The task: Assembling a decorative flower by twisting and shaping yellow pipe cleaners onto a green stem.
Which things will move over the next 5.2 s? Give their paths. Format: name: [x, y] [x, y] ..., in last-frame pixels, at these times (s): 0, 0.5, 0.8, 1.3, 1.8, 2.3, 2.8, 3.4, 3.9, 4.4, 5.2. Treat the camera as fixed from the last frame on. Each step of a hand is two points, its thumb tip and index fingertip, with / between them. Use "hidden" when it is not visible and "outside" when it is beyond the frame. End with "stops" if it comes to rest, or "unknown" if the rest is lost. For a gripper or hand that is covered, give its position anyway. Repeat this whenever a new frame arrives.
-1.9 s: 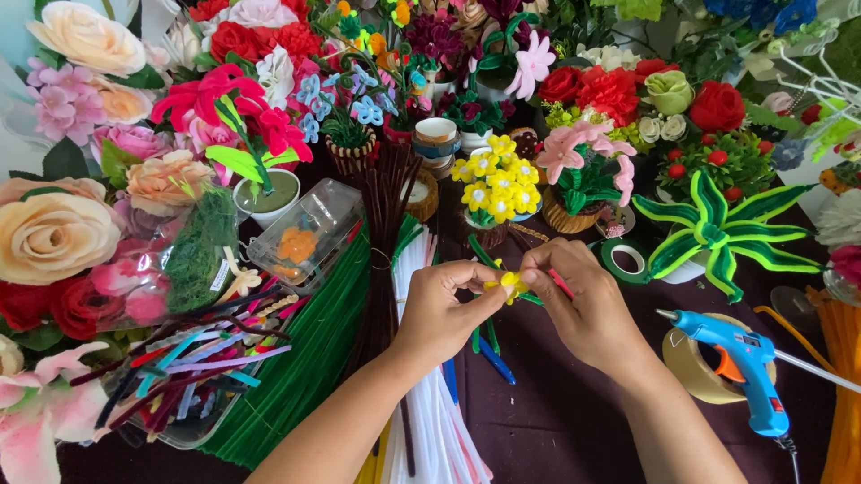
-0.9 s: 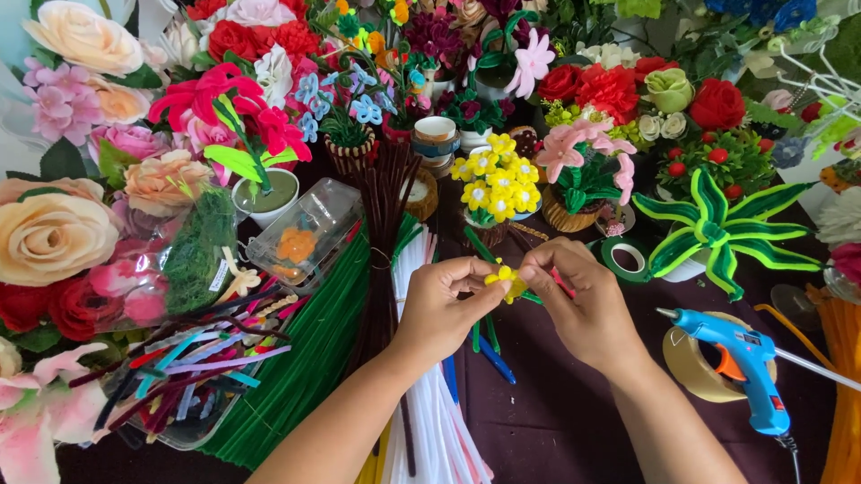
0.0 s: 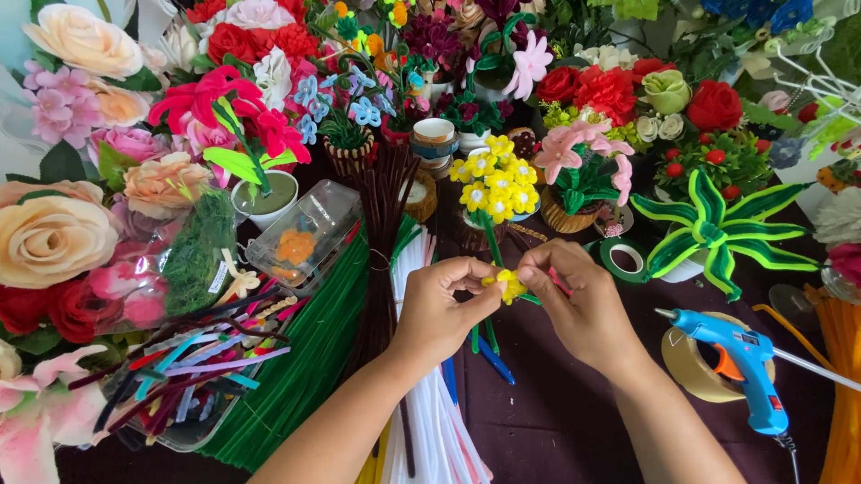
left hand: [503, 287]/[503, 277] [508, 277]/[506, 263] [506, 283]/[504, 269] [509, 279]/[509, 260] [505, 288]/[503, 269] [510, 282]/[506, 251] [508, 283]/[502, 262] [497, 280]/[494, 267] [494, 284]/[491, 271] [502, 283]/[497, 268] [503, 279]/[497, 266]
right hand: [521, 268]/[522, 283] [528, 264]/[518, 275] [519, 263]/[521, 273] [525, 262]/[514, 276] [517, 265]/[515, 274] [529, 269]/[516, 277] [513, 269]/[509, 271] [519, 269]/[504, 281] [516, 274]/[504, 282] [514, 267]/[511, 272] [515, 262]/[511, 274]

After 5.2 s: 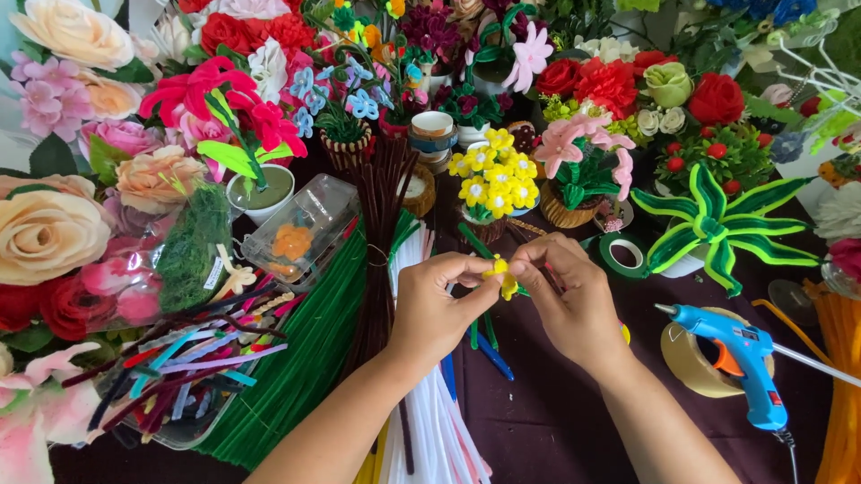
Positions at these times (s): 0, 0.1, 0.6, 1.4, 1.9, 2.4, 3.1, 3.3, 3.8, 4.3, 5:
yellow pipe-cleaner flower with green stem: [500, 269] [501, 271] [500, 270] [502, 276] [510, 263] [499, 255] [503, 258] [504, 259] [505, 259] [507, 262] [522, 279]
left hand: [503, 275]/[497, 262] [504, 275]/[498, 263] [499, 277]/[504, 260] [498, 278]/[499, 265] [486, 275]/[499, 264] [494, 264]/[487, 264] [497, 270]/[498, 276] [492, 268]/[493, 275] [494, 268]/[496, 273] [494, 270]/[495, 280] [505, 270]/[514, 282]
right hand: [515, 258]/[511, 270] [512, 264]/[508, 278] [515, 262]/[510, 274] [513, 262]/[502, 280] [534, 258]/[518, 271] [500, 284]/[522, 255] [526, 261]/[518, 265] [517, 267]/[525, 261] [512, 266]/[520, 258] [511, 272]/[522, 251] [499, 301]/[512, 250]

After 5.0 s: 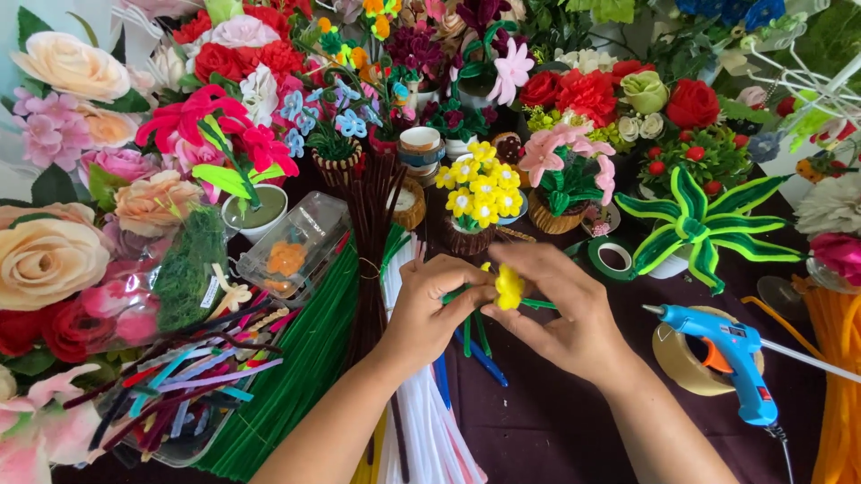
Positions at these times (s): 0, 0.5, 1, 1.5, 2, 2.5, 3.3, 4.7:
yellow pipe-cleaner flower with green stem: [504, 286] [501, 290] [498, 290] [491, 277] [483, 274] [488, 279] [484, 278] [486, 285]
left hand: [489, 278]/[499, 289] [491, 284]/[495, 301] [489, 288]/[488, 310] [485, 283]/[488, 273] [492, 283]/[493, 265] [485, 288]/[489, 273] [483, 285]/[486, 275] [487, 287]/[482, 278]
right hand: [483, 308]/[492, 258] [484, 334]/[489, 255] [491, 319]/[494, 268] [476, 296]/[485, 266] [501, 275]/[495, 272] [504, 273]/[496, 281] [502, 270]/[491, 279] [499, 280]/[490, 290]

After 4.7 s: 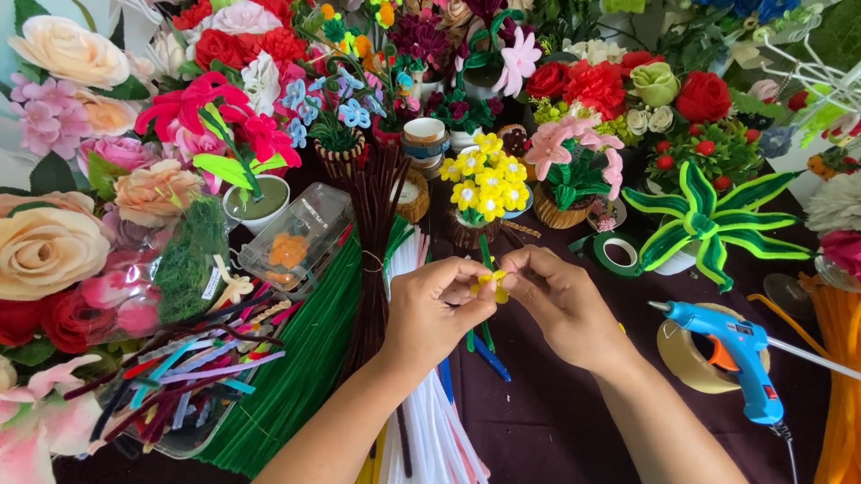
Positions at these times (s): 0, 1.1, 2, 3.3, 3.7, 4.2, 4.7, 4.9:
yellow pipe-cleaner flower with green stem: [491, 280] [493, 272] [488, 262] [497, 258] [496, 257] [496, 259] [497, 268] [499, 272]
left hand: [493, 283]/[487, 273] [501, 285]/[497, 268] [469, 257]/[485, 254] [490, 272]/[492, 270] [493, 271]/[488, 266] [493, 271]/[490, 266] [486, 273]/[488, 273] [493, 278]/[493, 280]
right hand: [505, 275]/[495, 285] [510, 264]/[500, 267] [501, 262]/[497, 259] [518, 257]/[514, 264] [513, 265]/[509, 260] [513, 266]/[510, 272] [502, 281]/[518, 251] [512, 285]/[514, 277]

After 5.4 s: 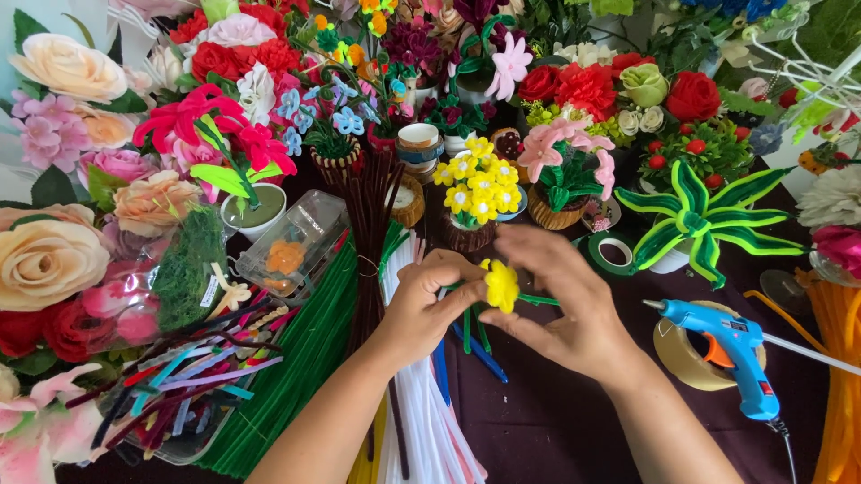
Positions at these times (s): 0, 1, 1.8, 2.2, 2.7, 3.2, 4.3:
yellow pipe-cleaner flower with green stem: [498, 285] [499, 292] [487, 283] [485, 281] [479, 280] [483, 288] [476, 265]
left hand: [491, 284]/[491, 293] [493, 293]/[483, 316] [484, 290]/[480, 306] [490, 293]/[480, 314] [476, 284]/[461, 290] [477, 277]/[470, 286] [477, 278]/[484, 271]
right hand: [482, 306]/[496, 250] [491, 309]/[490, 314] [496, 294]/[490, 290] [495, 298]/[494, 300] [516, 273]/[506, 279] [502, 281]/[498, 296] [494, 270]/[489, 275]

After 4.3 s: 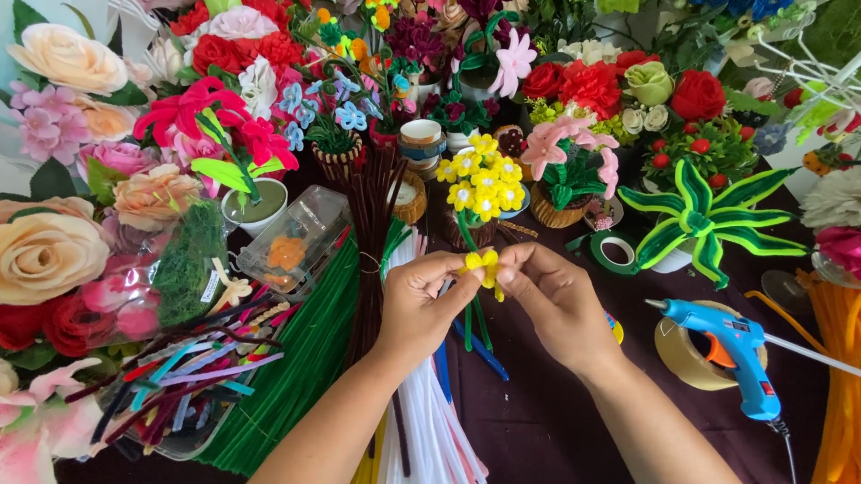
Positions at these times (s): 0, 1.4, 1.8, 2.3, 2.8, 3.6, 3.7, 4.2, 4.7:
left hand: [482, 275]/[490, 267] [473, 257]/[481, 255] [480, 270]/[483, 258] [481, 266]/[481, 256] [483, 275]/[481, 261] [484, 266]/[484, 244] [482, 272]/[481, 255] [475, 262]/[479, 257] [484, 272]/[485, 257]

